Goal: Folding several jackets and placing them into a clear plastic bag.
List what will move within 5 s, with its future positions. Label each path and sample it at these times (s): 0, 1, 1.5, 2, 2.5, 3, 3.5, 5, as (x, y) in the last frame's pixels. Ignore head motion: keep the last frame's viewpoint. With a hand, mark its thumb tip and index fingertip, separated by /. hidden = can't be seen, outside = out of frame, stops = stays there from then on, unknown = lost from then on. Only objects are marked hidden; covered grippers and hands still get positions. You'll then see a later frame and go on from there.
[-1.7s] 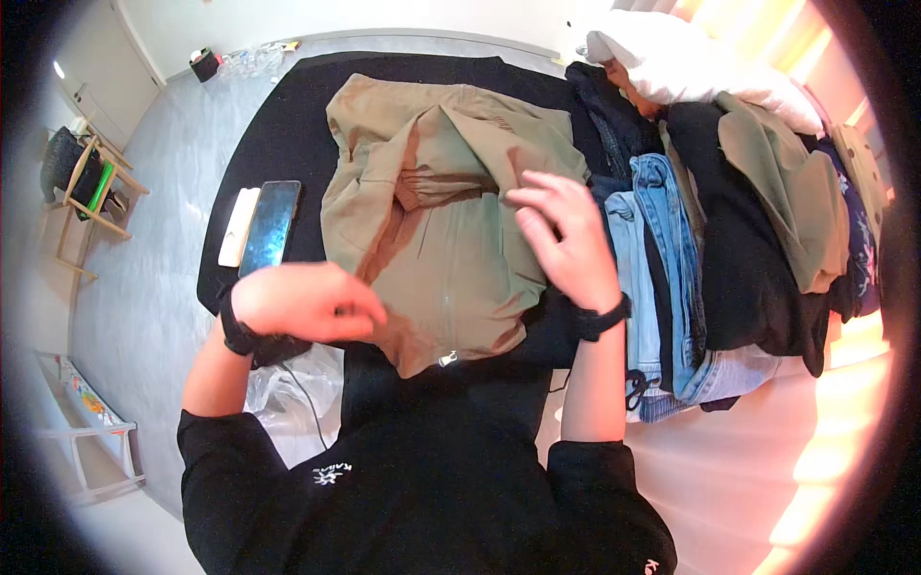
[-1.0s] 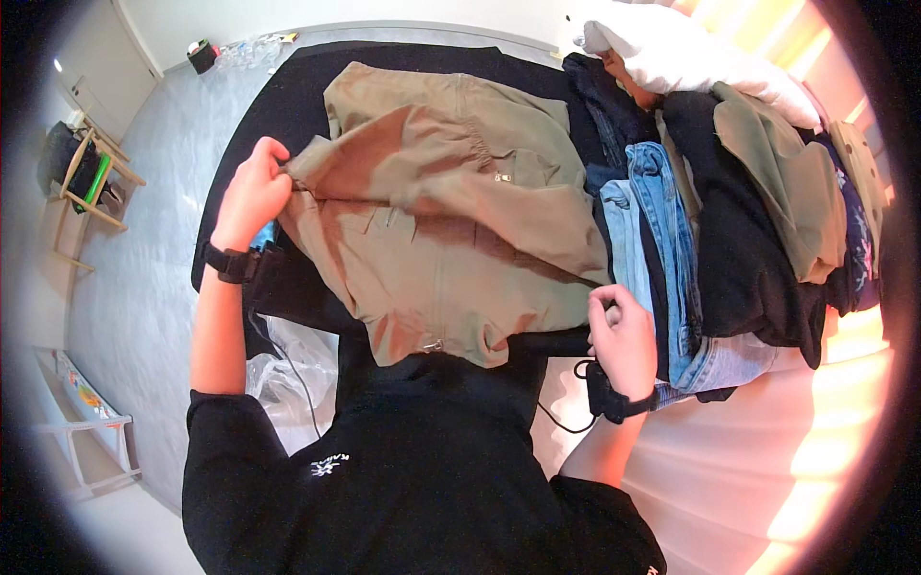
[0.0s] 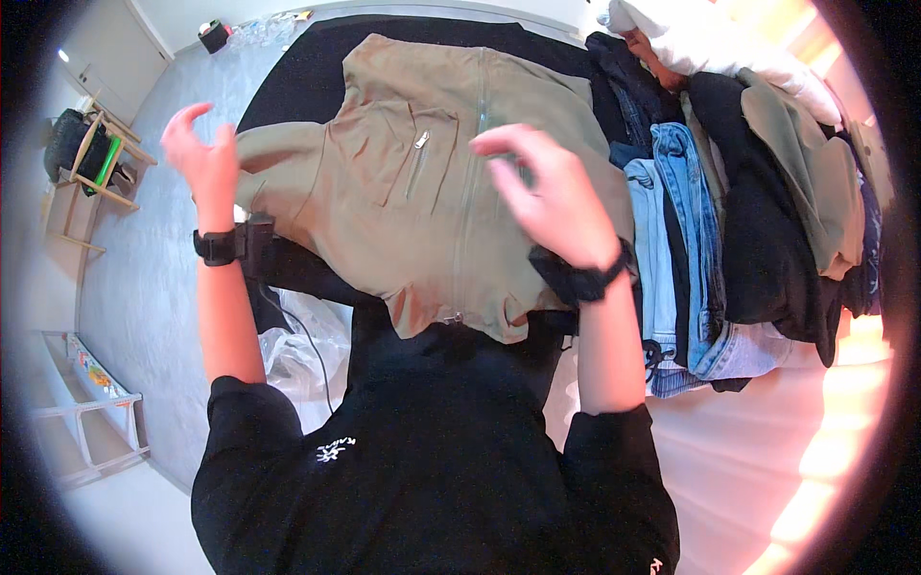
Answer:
olive green jacket: (463, 184) (466, 150) (458, 142) (431, 194) (433, 186) (433, 198) (463, 200) (479, 222)
left hand: (215, 119)/(202, 107) (409, 141)/(394, 147) (371, 114)/(388, 106) (364, 126)/(390, 109) (373, 113)/(393, 105) (383, 109)/(403, 111) (394, 117)/(408, 115) (520, 204)/(521, 198)
right hand: (503, 165)/(488, 148) (421, 188)/(405, 174) (407, 176)/(398, 179) (416, 159)/(413, 155) (391, 156)/(375, 153) (407, 174)/(388, 180) (436, 179)/(414, 177) (638, 150)/(642, 133)

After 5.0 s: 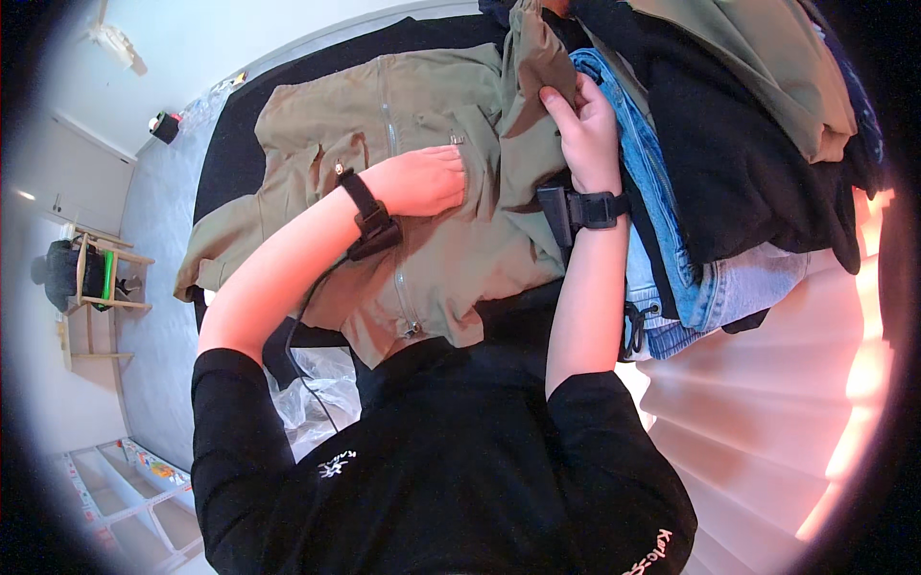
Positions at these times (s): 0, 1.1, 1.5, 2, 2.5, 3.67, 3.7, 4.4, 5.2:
olive green jacket: (410, 230) (411, 146) (414, 143) (418, 220) (403, 204) (410, 194) (419, 192) (399, 192) (392, 217)
left hand: (454, 194)/(454, 187) (447, 202)/(440, 195) (441, 207)/(436, 198) (433, 196)/(428, 190) (347, 258)/(363, 243) (162, 260)/(164, 253) (151, 252)/(152, 244) (184, 239)/(189, 236) (392, 170)/(403, 114)
right hand: (544, 91)/(544, 71) (537, 94)/(539, 76) (535, 97)/(537, 81) (536, 93)/(537, 80) (560, 81)/(549, 77) (458, 165)/(444, 164) (459, 163)/(446, 163) (458, 151)/(451, 148) (524, 115)/(506, 109)

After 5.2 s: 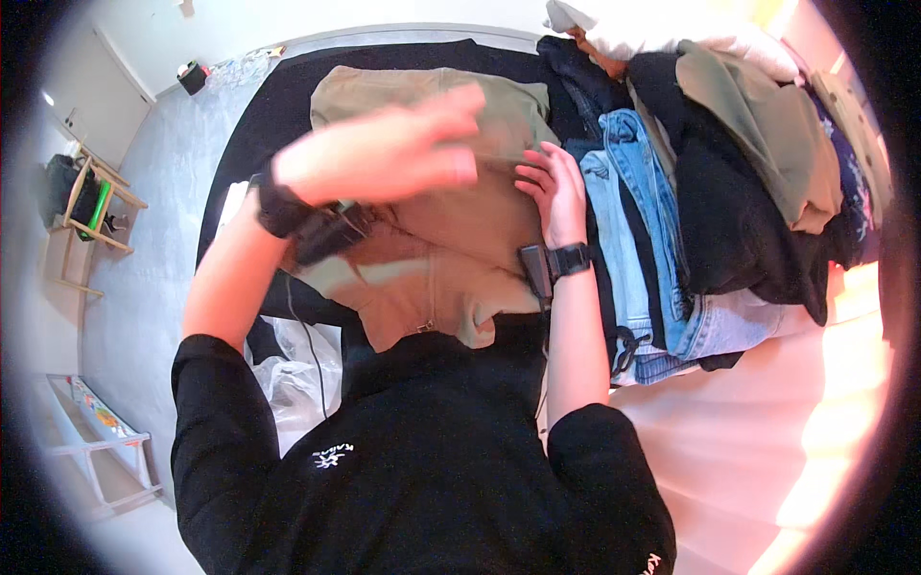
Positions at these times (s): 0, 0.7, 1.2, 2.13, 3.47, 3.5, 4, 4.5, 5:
olive green jacket: (439, 213) (422, 199) (403, 194) (430, 152) (351, 148) (350, 149) (380, 135) (370, 146) (374, 148)
left hand: (453, 171)/(468, 126) (334, 317)/(358, 273) (315, 275)/(330, 258) (332, 154)/(305, 136) (290, 138)/(314, 133) (285, 135)/(311, 130) (365, 117)/(366, 104) (346, 114)/(339, 116) (357, 143)/(342, 113)
right hand: (558, 154)/(542, 145) (516, 324)/(513, 271) (542, 261)/(543, 257) (536, 186)/(573, 164) (394, 178)/(394, 162) (398, 178)/(398, 163) (438, 186)/(420, 169) (403, 185)/(393, 161) (405, 185)/(396, 160)

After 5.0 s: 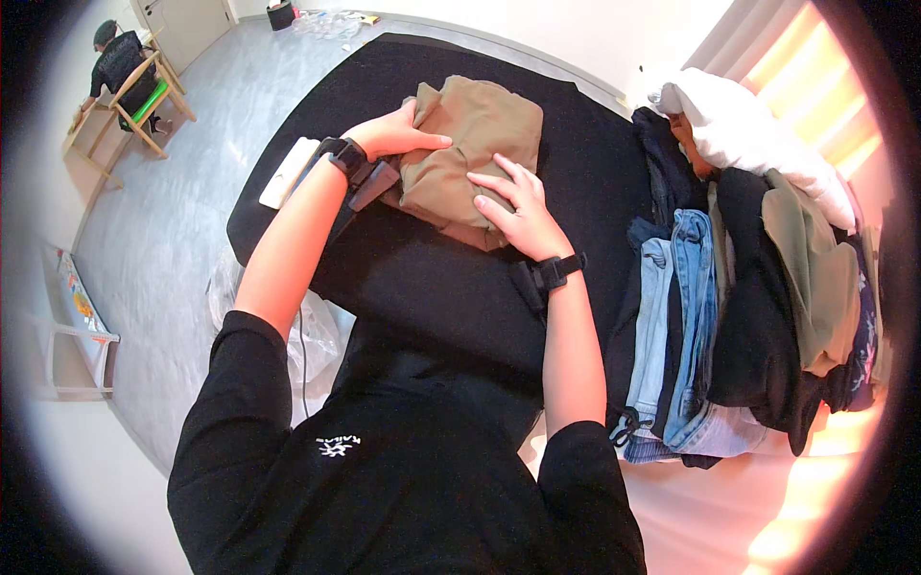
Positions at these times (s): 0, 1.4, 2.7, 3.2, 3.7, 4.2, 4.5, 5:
olive green jacket: (466, 158) (274, 374) (297, 311) (308, 320) (323, 331) (302, 338) (295, 321) (291, 335)
clear plastic bag: (302, 331) (302, 331) (302, 331) (302, 331) (241, 301) (228, 290) (222, 298) (213, 286)
left hand: (444, 143)/(436, 108) (255, 386)/(265, 379) (300, 335)/(292, 302) (311, 324)/(300, 299) (298, 312)/(293, 295) (228, 326)/(209, 311) (221, 340)/(214, 320) (214, 348)/(211, 317)
right hand: (480, 205)/(478, 176) (287, 375)/(283, 366) (301, 324)/(307, 327) (323, 318)/(323, 314) (334, 315)/(333, 310) (305, 318)/(304, 325) (298, 295)/(296, 299) (303, 320)/(298, 315)

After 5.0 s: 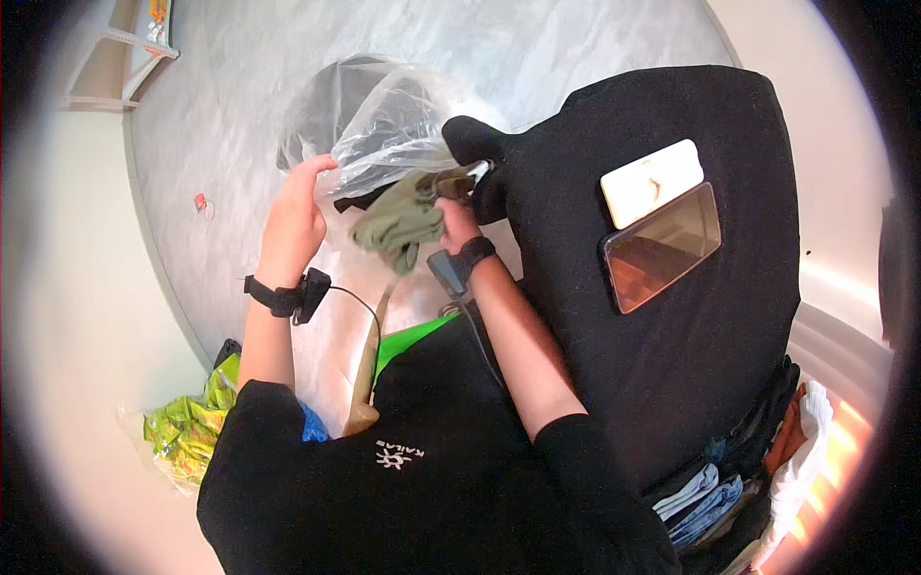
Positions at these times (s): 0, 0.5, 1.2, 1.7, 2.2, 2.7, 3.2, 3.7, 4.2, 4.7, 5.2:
olive green jacket: (403, 216) (360, 180) (403, 193) (403, 193) hidden hidden hidden hidden hidden hidden hidden
olive green jacket: (723, 568) (723, 568) (723, 568) (723, 568) (723, 568) (723, 568) (722, 569) (732, 569) hidden (756, 369) (701, 320)
clear plastic bag: (371, 137) (395, 141) (392, 143) (392, 201) stops
left hand: (306, 205)/(330, 164) (283, 217)/(316, 197) (329, 211)/(357, 195) (501, 205)/(524, 188) (742, 467)/(739, 473) (734, 362)/(730, 367) (727, 373)/(726, 380) (726, 381)/(722, 386) (731, 375)/(727, 380) (743, 338)/(738, 329) (745, 317)/(744, 297)
right hand: (429, 209)/(425, 194) (388, 167)/(381, 165) (419, 260)/(408, 252) (621, 437)/(618, 430) (613, 460)/(642, 414) outside outside outside unknown

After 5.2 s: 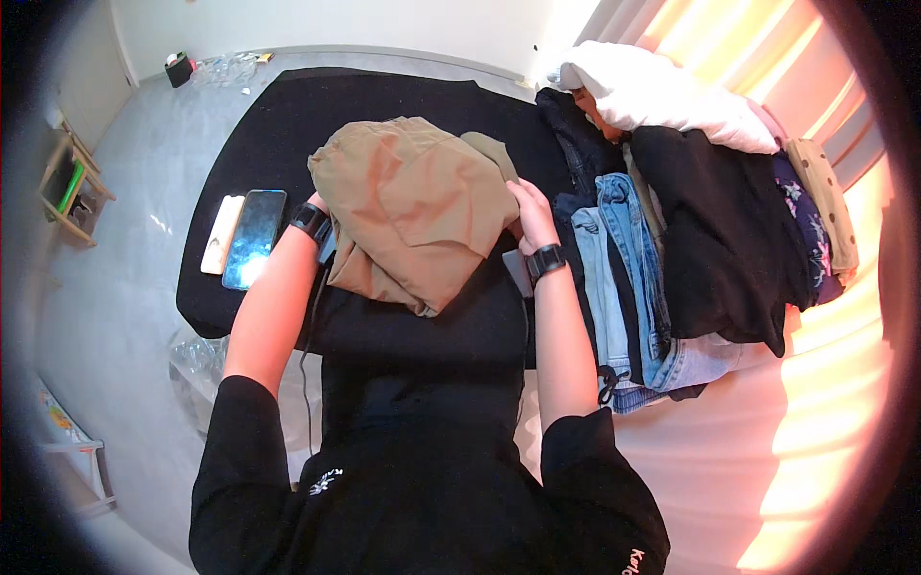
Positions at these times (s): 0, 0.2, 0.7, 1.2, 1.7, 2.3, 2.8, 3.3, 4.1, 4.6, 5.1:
olive green jacket: (414, 208) (413, 219) (360, 169) (417, 183) (422, 200) (470, 184) (418, 185) (511, 45) (418, 282) (408, 272) (402, 238)
left hand: (391, 170)/(385, 166) (388, 181)/(378, 171) (342, 148)/(342, 123) (335, 129)/(350, 114) (322, 152)/(343, 135) (221, 70)/(235, 33) outside unknown
right hand: (510, 181)/(503, 176) (513, 186)/(502, 179) (456, 153)/(461, 131) (526, 194)/(521, 163) (533, 216)/(528, 190) (693, 182)/(702, 150) (573, 65)/(568, 54) (734, 120)/(743, 89) (551, 276)/(552, 268) (500, 217)/(492, 191) (494, 151)/(497, 149)

